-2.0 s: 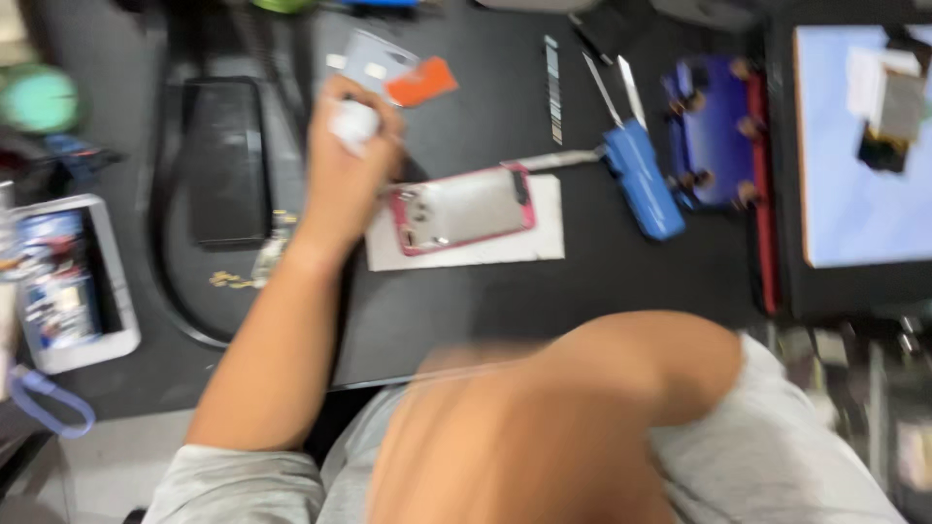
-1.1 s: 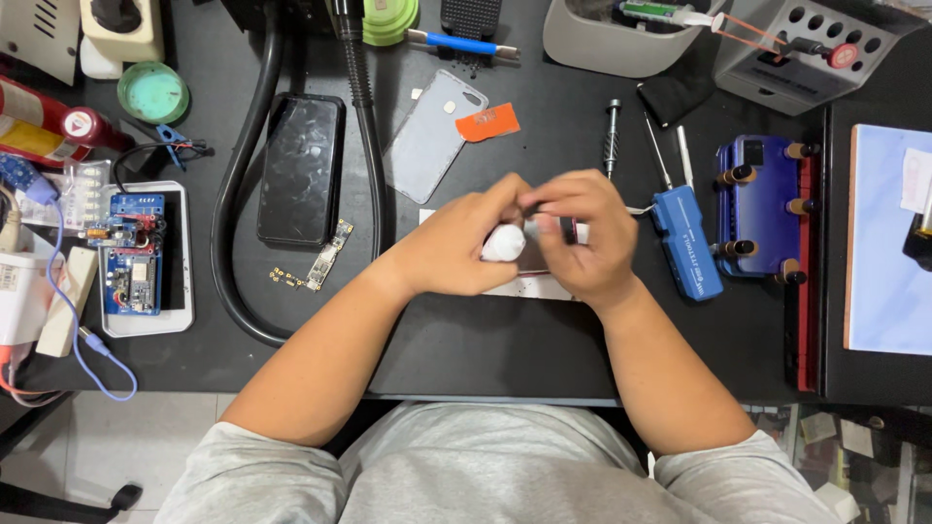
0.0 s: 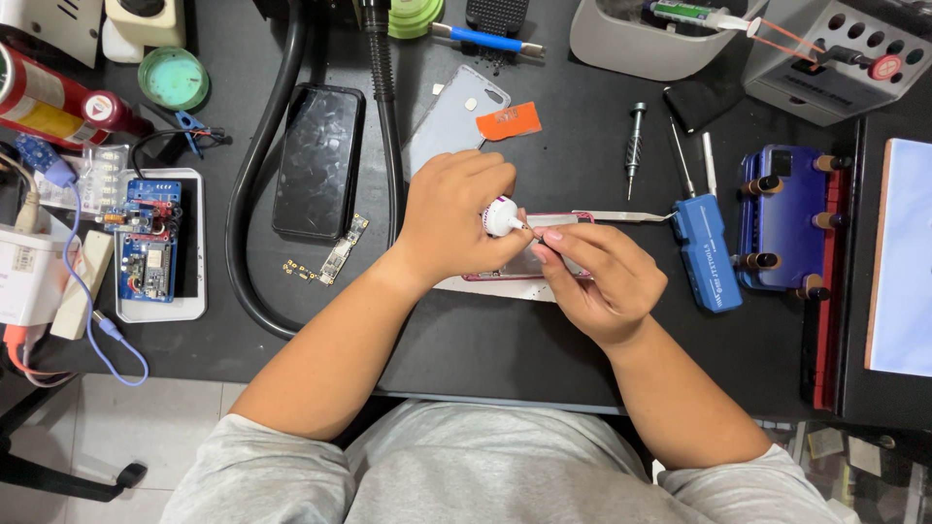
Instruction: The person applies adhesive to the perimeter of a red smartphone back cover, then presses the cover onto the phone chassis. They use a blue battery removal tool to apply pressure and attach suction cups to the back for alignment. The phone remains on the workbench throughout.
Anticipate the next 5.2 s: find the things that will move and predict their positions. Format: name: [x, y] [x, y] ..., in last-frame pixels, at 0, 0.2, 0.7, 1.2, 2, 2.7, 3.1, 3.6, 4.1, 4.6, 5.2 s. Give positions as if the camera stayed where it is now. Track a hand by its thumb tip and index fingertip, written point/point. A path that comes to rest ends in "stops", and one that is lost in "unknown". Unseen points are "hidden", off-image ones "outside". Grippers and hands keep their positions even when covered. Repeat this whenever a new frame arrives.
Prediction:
white and purple glue tube: [499, 217] [499, 218] [502, 217] [500, 218] [497, 214] [504, 213] [504, 219] [504, 217] [507, 220] [507, 209] [519, 230]
right hand: [538, 240]/[555, 232] [536, 241]/[554, 230] [537, 241]/[552, 229] [537, 242]/[555, 231] [544, 237]/[561, 226] [540, 238]/[553, 228] [535, 255]/[551, 246] [534, 253]/[547, 241] [531, 246]/[540, 236] [529, 236]/[546, 216] [525, 232]/[534, 221]

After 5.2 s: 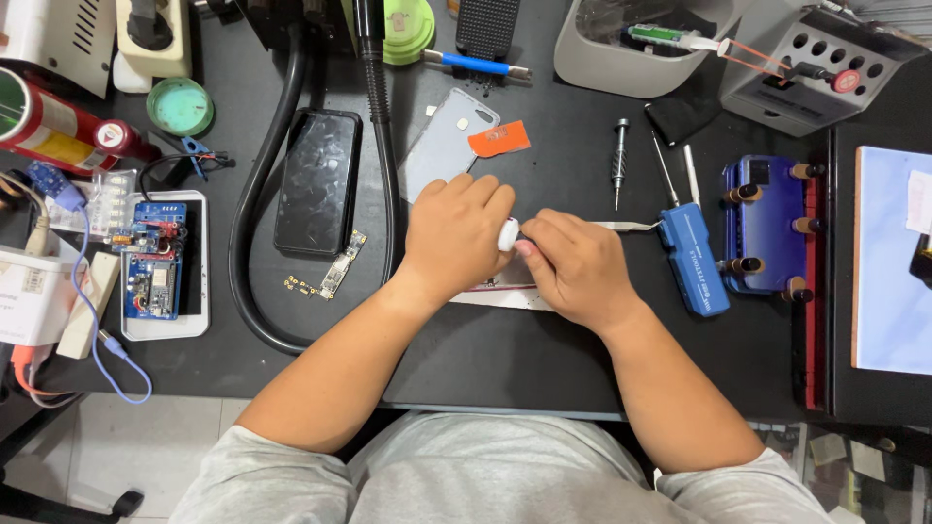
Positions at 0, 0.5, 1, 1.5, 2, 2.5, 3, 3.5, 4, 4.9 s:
white and purple glue tube: [507, 234] [559, 150] [554, 148] stops
red phone back cover with grey inside: [447, 141] [447, 141] [447, 141] [450, 135] [462, 135] [433, 148] [529, 201] [517, 251] [517, 253] [524, 255]
orange plastic pry card: [499, 140] [499, 140] [499, 140] [499, 140] [496, 161] stops
right hand: [518, 243]/[527, 233] [605, 161]/[605, 168] [502, 123]/[521, 98] [465, 114]/[475, 87] [448, 99]/[469, 76] [438, 143]/[453, 110] [532, 252]/[530, 205] [534, 284]/[516, 250] [530, 287]/[513, 255] [548, 290]/[543, 230]

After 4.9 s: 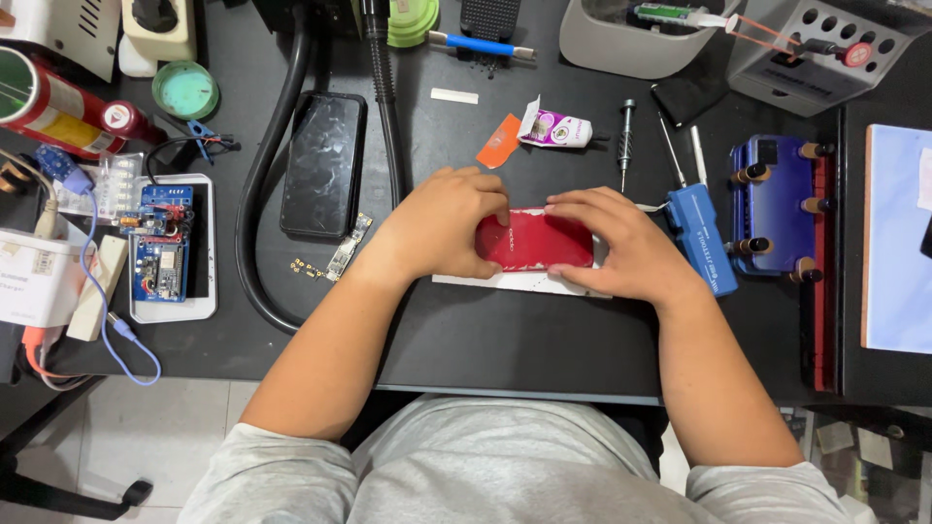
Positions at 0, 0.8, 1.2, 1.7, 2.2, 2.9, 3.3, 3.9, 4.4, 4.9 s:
pink-red phone chassis with black screen: hidden hidden hidden hidden hidden hidden [543, 262] [542, 280] [543, 281] [552, 284]
blue smartphone: [776, 207] [776, 207] [776, 207] [776, 207] [776, 207] [776, 207] [776, 207] [776, 207] [776, 207] [762, 188]
left hand: [490, 270]/[497, 230] [490, 261]/[498, 227] [495, 247]/[501, 230] [490, 243]/[493, 231] [493, 257]/[506, 220] [480, 262]/[481, 217] [498, 240]/[494, 218] [490, 276]/[497, 257] [480, 290]/[494, 268] [520, 288]/[525, 232]
right hand: [554, 275]/[549, 215] [561, 272]/[556, 213] [547, 271]/[553, 208] [572, 266]/[568, 205] [582, 269]/[580, 210] [578, 268]/[576, 196] [574, 253]/[574, 216] [578, 277]/[572, 262] [571, 289]/[569, 269] [722, 215]/[811, 157]

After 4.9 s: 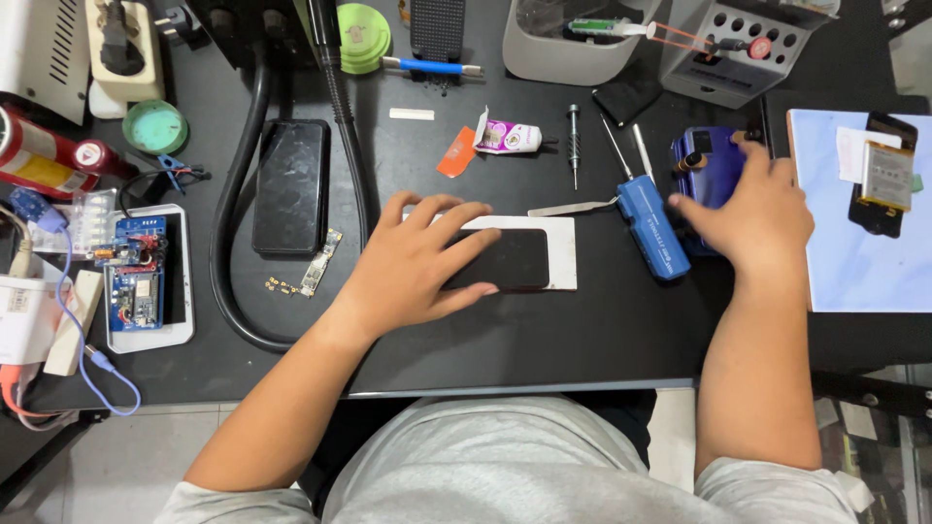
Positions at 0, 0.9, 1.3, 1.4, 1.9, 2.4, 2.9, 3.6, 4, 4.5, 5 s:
blue smartphone: [711, 178] [682, 115] [433, 170] [432, 178] [472, 219] [469, 217] [467, 217] [415, 176] [442, 187] [443, 190] [428, 181]
small tan screw clamp: [746, 138] [721, 54] [435, 109] [448, 114] [507, 162] [509, 160] [510, 160] [495, 179] stops
small tan screw clamp: hidden hidden hidden [477, 173] [504, 229] [505, 227] [508, 226] [454, 163] [484, 184] [479, 189] [470, 172]
small tan screw clamp: hidden hidden hidden hidden [491, 298] [494, 298] [493, 296] [479, 241] [494, 255] [490, 259] [486, 245]
small tan screw clamp: hidden hidden hidden [447, 256] [446, 286] [447, 283] [446, 282] [416, 246] [444, 258] [440, 259] [435, 250]
small tan screw clamp: [690, 162] [647, 119] [402, 191] [403, 183] [443, 198] [439, 193] [438, 191] [366, 162] [404, 175] [405, 174] [389, 168]
left hand: [492, 288]/[491, 234] [510, 236]/[490, 167] [450, 181]/[461, 157] [452, 186]/[470, 163] [477, 226]/[503, 207] [475, 224]/[504, 205] [475, 225]/[507, 208] [417, 165]/[456, 145] [450, 181]/[471, 166] [450, 184]/[456, 168] [437, 175]/[462, 155]
right hand: [680, 207]/[752, 146] [647, 174]/[716, 103] [444, 236]/[454, 153] [475, 206]/[491, 141] [509, 165]/[518, 160] [507, 170]/[514, 147] [504, 173]/[514, 150] [489, 193]/[498, 173] [491, 182]/[504, 169] [483, 192]/[485, 170] [511, 153]/[512, 100]

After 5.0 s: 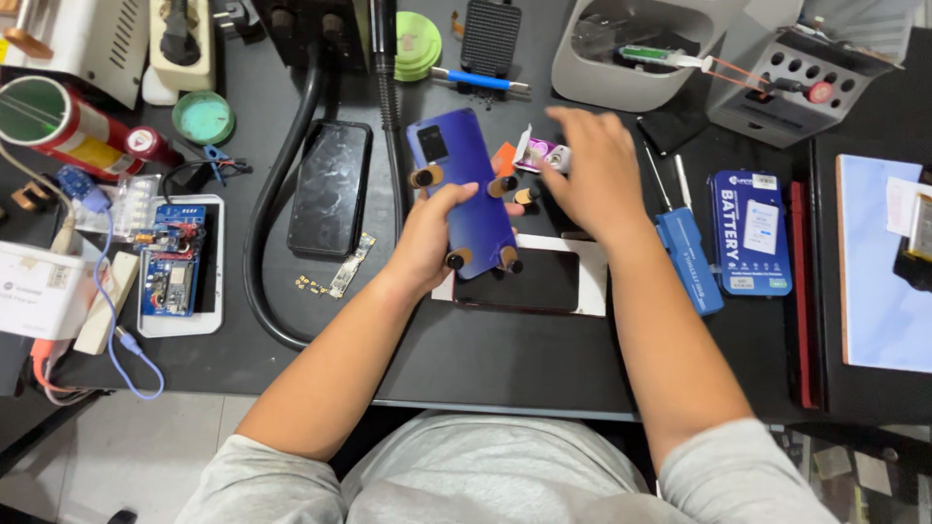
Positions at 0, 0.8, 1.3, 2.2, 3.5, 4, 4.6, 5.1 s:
white and purple glue tube: [542, 154] [636, 56] [583, 69] stops
blue smartphone: [463, 194] [465, 193] [471, 196] [478, 207] [432, 177] stops
small tan screw clamp: [502, 186] [501, 185] [509, 193] [517, 207] [568, 188] stops
small tan screw clamp: [510, 259] [511, 258] [515, 265] [511, 277] [495, 220] [492, 215] [492, 216] [500, 223]
small tan screw clamp: [425, 176] [428, 175] [434, 181] [448, 190] [398, 192] [387, 189] stops
left hand: [470, 186]/[496, 168] [473, 183]/[496, 164] [482, 191]/[502, 180] [487, 202]/[498, 192] [441, 175]/[460, 162] [432, 171]/[455, 160] stops
right hand: [544, 170]/[552, 118] [642, 51]/[635, 23] [606, 120]/[617, 95] [524, 209]/[531, 196] [499, 235]/[503, 224] [499, 239]/[506, 215] [497, 238]/[504, 212] [509, 241]/[510, 223]

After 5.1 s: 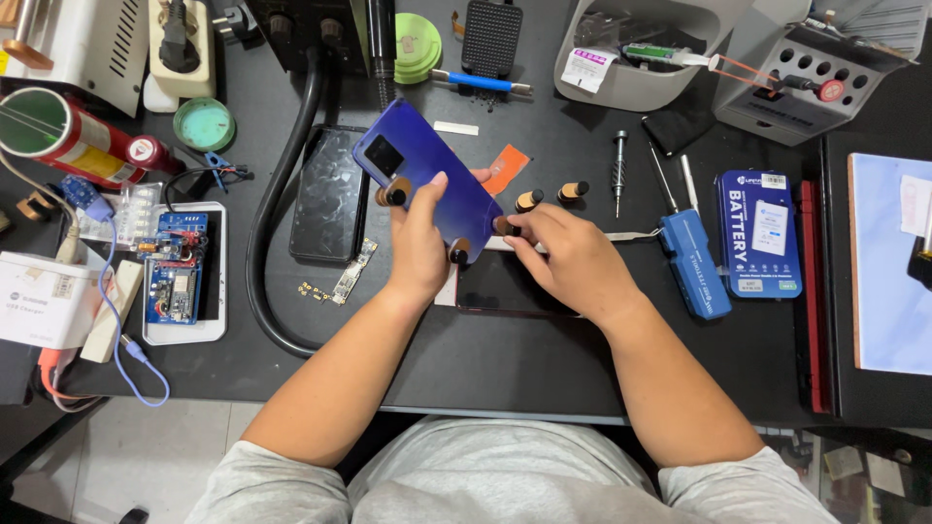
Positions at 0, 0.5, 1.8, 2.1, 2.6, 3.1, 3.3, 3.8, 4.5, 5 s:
blue smartphone: [428, 179] [421, 177] [429, 182] [432, 182] [397, 180] [423, 185] [445, 190] [458, 194] [485, 183] [486, 187]
small tan screw clamp: [504, 226] [549, 217] stops
small tan screw clamp: [459, 252] [446, 244] [470, 243] [476, 248] [465, 257] [605, 174] [602, 179] stops
small tan screw clamp: [393, 194] [376, 185] [418, 226] [421, 227] [383, 221] [379, 189] [402, 184] [452, 254] [467, 235] [466, 239]
left hand: [438, 176]/[455, 164] [424, 169]/[447, 142] [450, 186]/[448, 155] [451, 187]/[448, 155] [407, 176]/[408, 146] [427, 177]/[453, 154] [450, 185]/[480, 167] [484, 216]/[461, 173] [497, 228]/[469, 165] [502, 228]/[472, 168]
right hand: [513, 244]/[514, 225] [554, 229]/[555, 208] [476, 266]/[476, 239] [479, 256]/[481, 242] [470, 272]/[473, 258] [609, 182]/[615, 160] [602, 189]/[609, 161] [489, 280]/[511, 255] [478, 257]/[495, 235] [479, 248]/[493, 229]

